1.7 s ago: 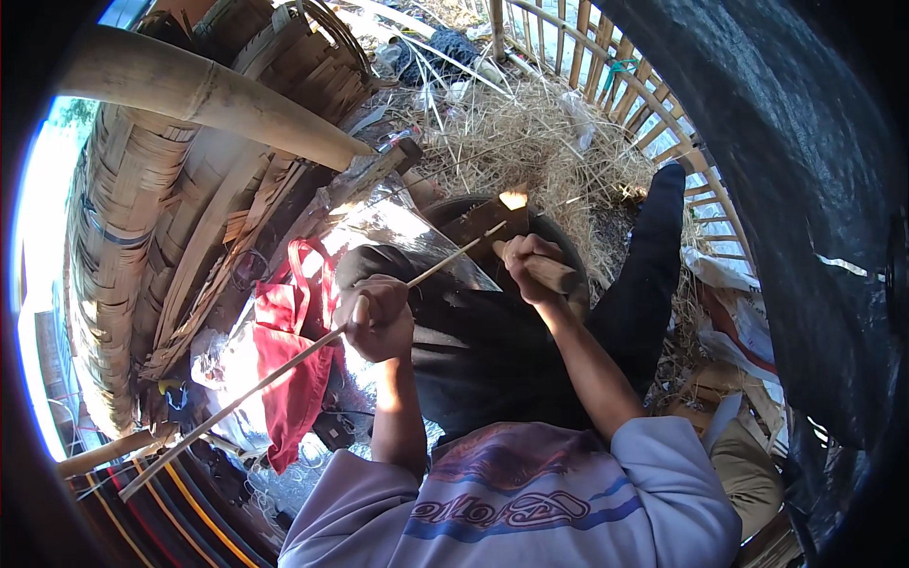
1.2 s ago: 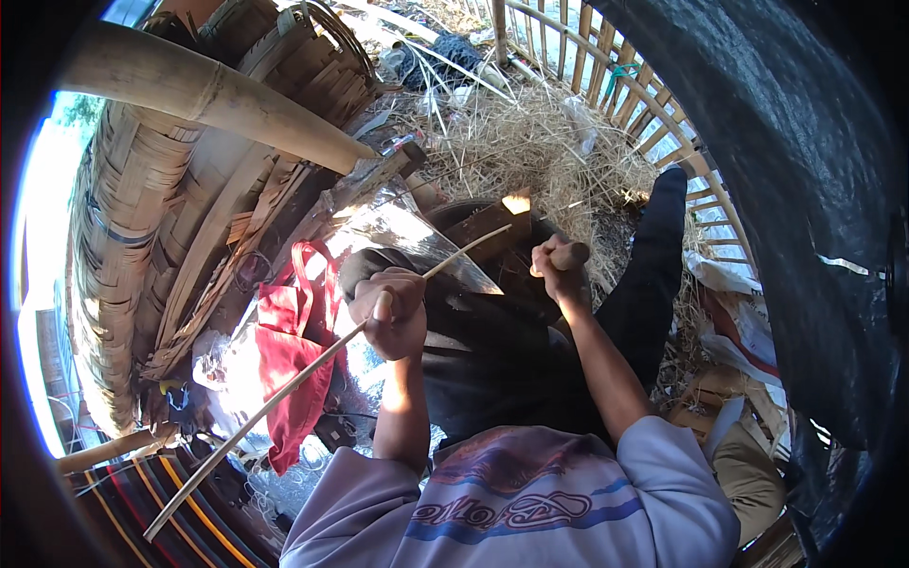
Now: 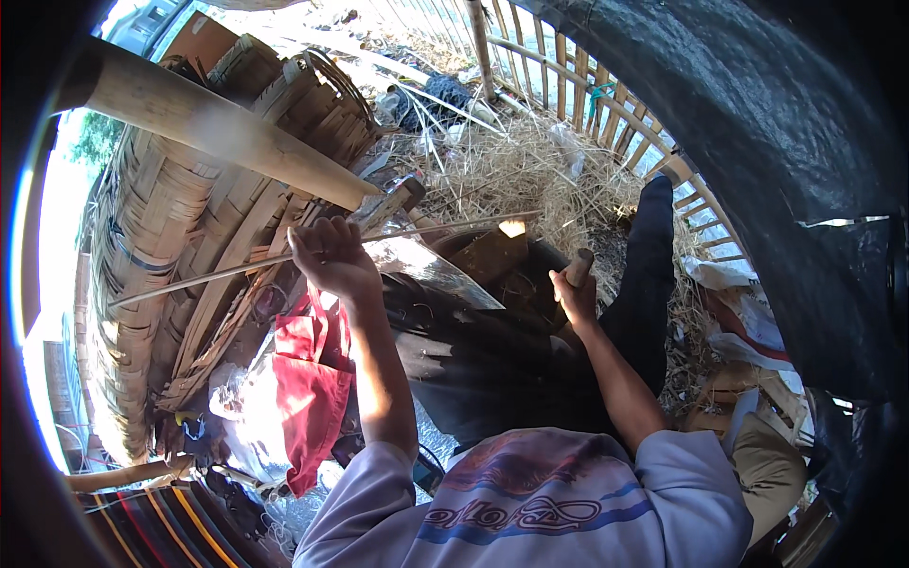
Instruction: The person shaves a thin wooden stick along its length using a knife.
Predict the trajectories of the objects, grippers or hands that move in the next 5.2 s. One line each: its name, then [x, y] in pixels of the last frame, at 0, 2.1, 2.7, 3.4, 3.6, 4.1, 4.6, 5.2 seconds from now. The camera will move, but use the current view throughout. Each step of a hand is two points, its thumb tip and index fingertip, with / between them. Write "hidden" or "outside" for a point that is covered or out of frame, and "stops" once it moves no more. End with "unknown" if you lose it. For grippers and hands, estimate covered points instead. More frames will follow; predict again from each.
thin wooden stick: [348, 244] [582, 232] [586, 234] [613, 255] [634, 277] [667, 256] [679, 285] [661, 283]
knife with long wooden handle: [571, 277] [698, 294] [698, 299] [700, 324] [709, 335] [729, 328] [733, 339] [716, 328]
left hand: [290, 234]/[317, 255] [392, 289]/[373, 263] [424, 281]/[404, 265] [492, 315]/[483, 294] [481, 292]/[465, 261] [422, 270]/[452, 244] [461, 274]/[475, 260] [491, 443]/[506, 439]
right hand: [548, 273]/[555, 282] [751, 270]/[744, 266] [750, 276]/[743, 273] [751, 301]/[746, 306] [759, 314]/[754, 318] [783, 324]/[776, 322] [782, 328]/[777, 323] [765, 313]/[758, 314]

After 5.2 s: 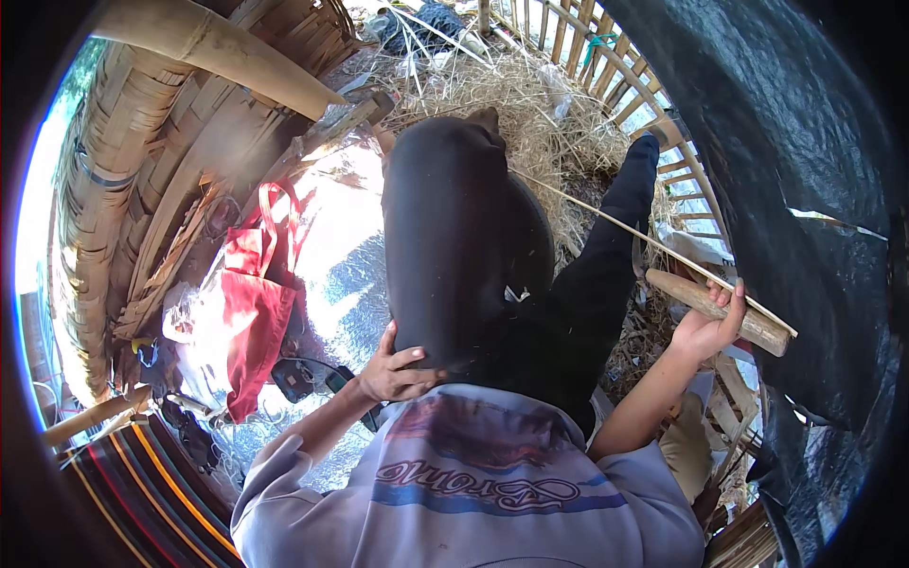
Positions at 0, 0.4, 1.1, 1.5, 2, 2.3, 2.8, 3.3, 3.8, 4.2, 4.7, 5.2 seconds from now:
thin wooden stick: [632, 230] [629, 234] [626, 228] [623, 225] [663, 230] [689, 270] [674, 177] [496, 29] [353, 9] [361, 72] [372, 81] [386, 71]
knife with long wooden handle: [686, 293] [684, 295] [679, 288] [674, 286] [708, 297] [738, 324] [765, 138] outside [581, 20] [522, 79] [509, 95] [499, 79]
left hand: [429, 376]/[444, 373] [438, 282]/[441, 255] [361, 345]/[359, 312] [410, 354]/[406, 330] [308, 262]/[270, 234] [266, 152]/[245, 96] [523, 109]/[547, 43] outside outside [203, 67]/[264, 75] [243, 102]/[299, 96] [250, 75]/[309, 94]
right hand: [742, 290]/[734, 289] [740, 292]/[732, 289] [732, 281]/[725, 281] [730, 279]/[723, 277] [771, 310]/[765, 299] [795, 340]/[796, 332] [795, 80]/[769, 43] outside outside [579, 57]/[564, 65] [651, 94]/[629, 92] [585, 97]/[576, 87]

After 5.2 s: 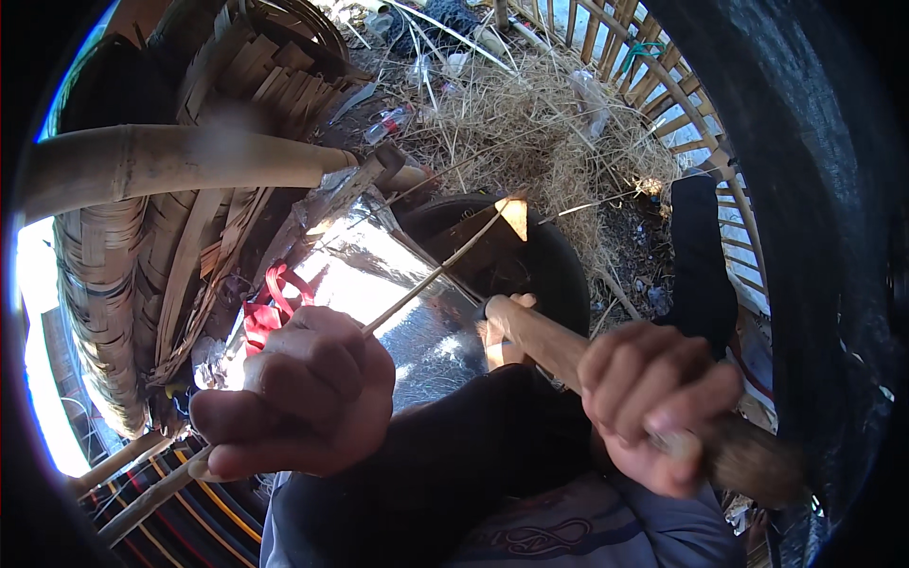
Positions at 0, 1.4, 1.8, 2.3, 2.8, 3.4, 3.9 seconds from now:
thin wooden stick: [375, 324] [350, 341] [376, 347] [391, 331] [364, 339] [373, 334] [376, 330]
knife with long wooden handle: [554, 348] [551, 387] [562, 397] [569, 342] [551, 368] [566, 345] [551, 322]
left hand: [215, 476]/[289, 442] [161, 504]/[245, 471] [209, 536]/[269, 471] [224, 531]/[281, 461] [210, 516]/[264, 454] [216, 513]/[274, 447] [212, 514]/[271, 448]
right hand: [655, 474]/[658, 416] [736, 533]/[722, 479] [734, 521]/[726, 477] [632, 434]/[647, 396] [667, 471]/[664, 428] [699, 439]/[671, 398] [622, 384]/[614, 353]

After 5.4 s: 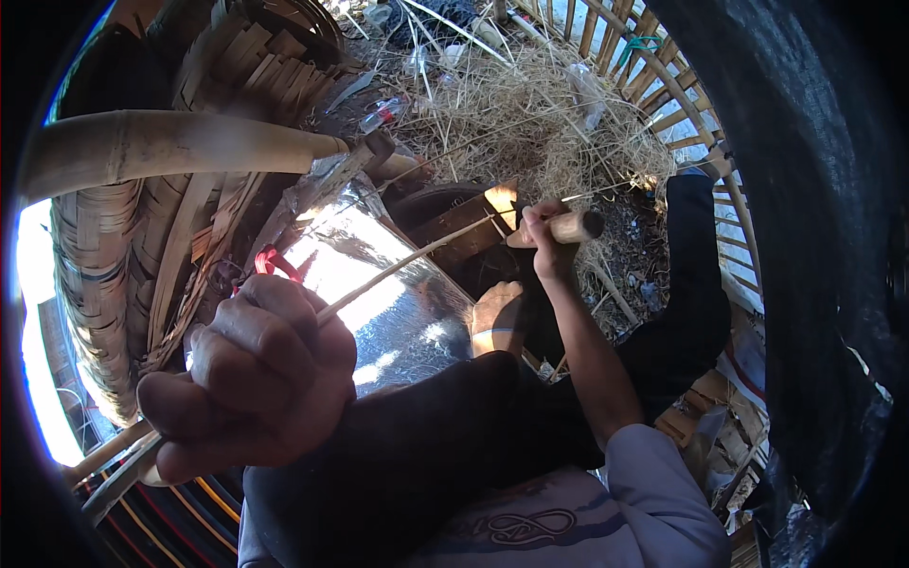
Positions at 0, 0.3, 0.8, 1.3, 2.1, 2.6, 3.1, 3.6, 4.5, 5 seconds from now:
thin wooden stick: [334, 308] [335, 310] [326, 315] [334, 305] [341, 304] [328, 297] [320, 299] [343, 292] [332, 297] [329, 303]
knife with long wooden handle: [537, 233] [525, 238] [517, 222] [532, 208] [524, 211] [555, 233] [540, 224] [528, 213] [534, 198] [545, 190]
left hand: [165, 479]/[227, 416] [164, 478]/[227, 416] [164, 490]/[235, 438] [172, 483]/[225, 419] [165, 516]/[237, 461] [133, 426]/[201, 388] [153, 464]/[211, 406] [168, 466]/[230, 407] [152, 448]/[243, 408] [153, 469]/[241, 421]
right hand: [526, 216]/[532, 219] [527, 227]/[532, 230] [510, 208]/[517, 213] [518, 192]/[524, 195] [497, 200]/[507, 205] [553, 199]/[562, 205] [557, 195]/[557, 201] [517, 191]/[524, 196] [531, 172]/[537, 180] [541, 162]/[547, 171]

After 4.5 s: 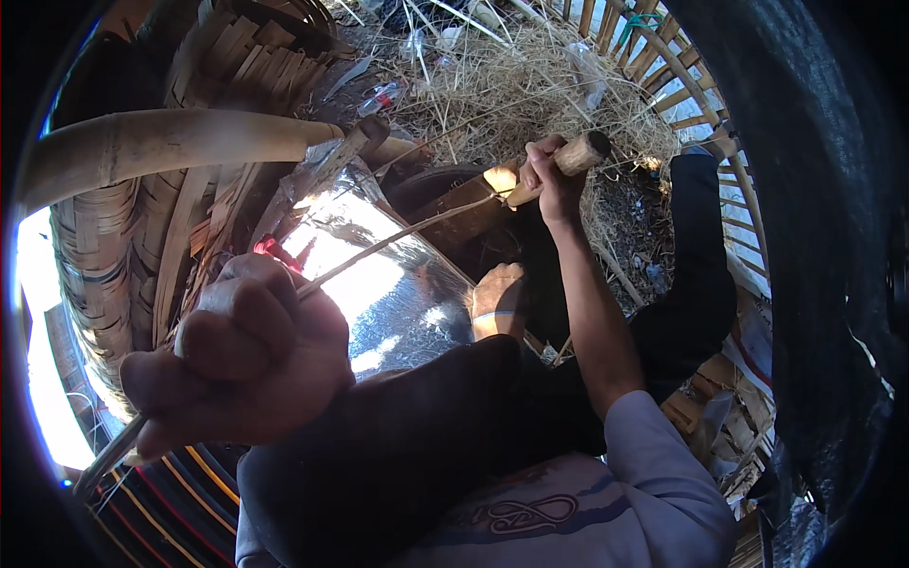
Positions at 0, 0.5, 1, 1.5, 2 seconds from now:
thin wooden stick: [315, 284] [311, 291] [337, 269] [329, 275] [342, 280]
left hand: [139, 441]/[226, 400] [140, 461]/[224, 413] [140, 443]/[211, 389] [150, 449]/[208, 381] [134, 441]/[219, 392]
right hand: [533, 154]/[540, 161] [543, 143]/[550, 151] [501, 169]/[511, 178] [540, 160]/[545, 168] [537, 169]/[542, 176]

